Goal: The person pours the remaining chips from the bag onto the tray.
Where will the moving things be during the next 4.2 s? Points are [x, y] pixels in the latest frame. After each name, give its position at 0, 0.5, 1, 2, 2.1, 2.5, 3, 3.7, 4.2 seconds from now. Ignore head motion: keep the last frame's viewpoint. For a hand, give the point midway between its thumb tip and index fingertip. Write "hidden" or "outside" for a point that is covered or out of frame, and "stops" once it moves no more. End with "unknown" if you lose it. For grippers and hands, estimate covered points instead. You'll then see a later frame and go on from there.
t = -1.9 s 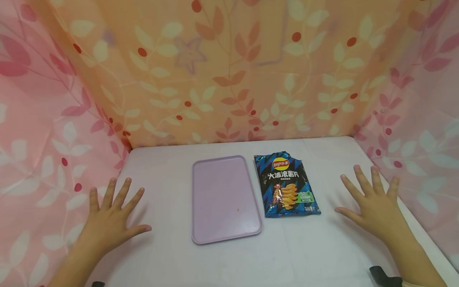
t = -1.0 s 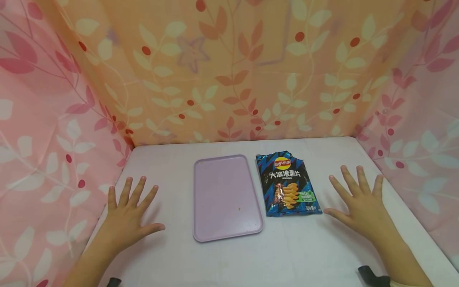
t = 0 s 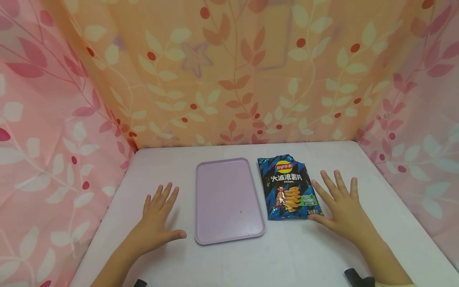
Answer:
left hand: [180, 214] [187, 213] [193, 213] [197, 216] [197, 218] [198, 221] stops

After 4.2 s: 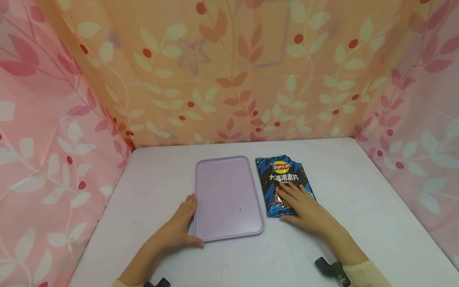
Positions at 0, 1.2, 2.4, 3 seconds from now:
blue Lay's chip bag: [285, 186] [285, 186] [283, 182] [265, 179]
right hand: [278, 206] [279, 204] [279, 203] [265, 204]

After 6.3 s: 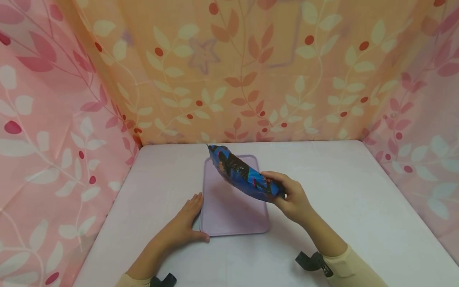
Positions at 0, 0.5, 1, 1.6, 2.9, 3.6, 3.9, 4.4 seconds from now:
blue Lay's chip bag: [244, 175] [246, 177] [250, 175] [255, 172] [253, 166] [249, 167] [250, 164] [246, 163]
right hand: [265, 186] [267, 182] [271, 177] [278, 172] [274, 157] [266, 155] [268, 152] [262, 154]

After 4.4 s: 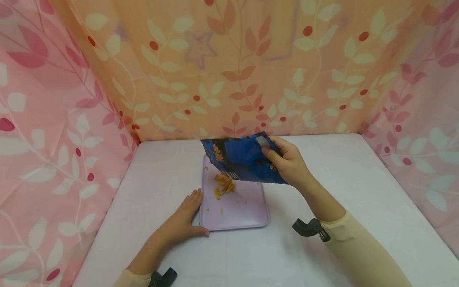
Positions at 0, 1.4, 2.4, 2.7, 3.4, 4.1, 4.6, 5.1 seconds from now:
blue Lay's chip bag: [244, 159] [245, 153] [244, 158] [242, 148] [242, 155] [238, 154] [237, 157] [239, 152]
right hand: [259, 149] [261, 139] [257, 139] [258, 135] [257, 140] [249, 137] [248, 138] [252, 132]

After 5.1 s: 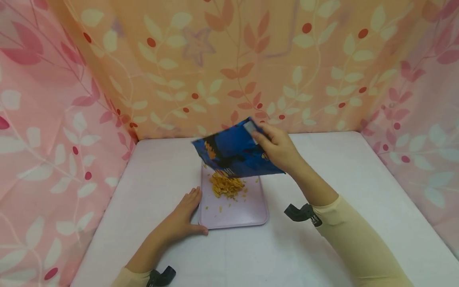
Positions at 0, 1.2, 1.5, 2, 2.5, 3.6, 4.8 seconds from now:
blue Lay's chip bag: [238, 151] [236, 163] [238, 156] [234, 156] [238, 154] [248, 156] [257, 154]
right hand: [251, 130] [250, 137] [251, 134] [243, 133] [250, 129] [266, 133] [282, 139]

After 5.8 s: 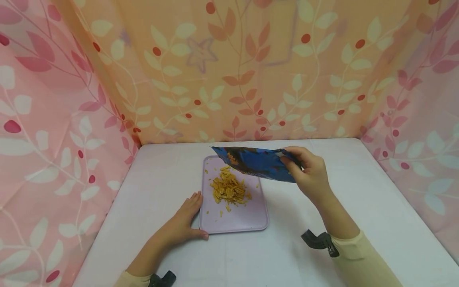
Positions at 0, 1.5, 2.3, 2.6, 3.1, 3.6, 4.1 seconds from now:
blue Lay's chip bag: [258, 163] [270, 163] [283, 166] [286, 168] [288, 174] [290, 179] [290, 180]
right hand: [283, 157] [293, 170] [294, 180] [294, 182] [291, 187] [289, 194] [288, 202]

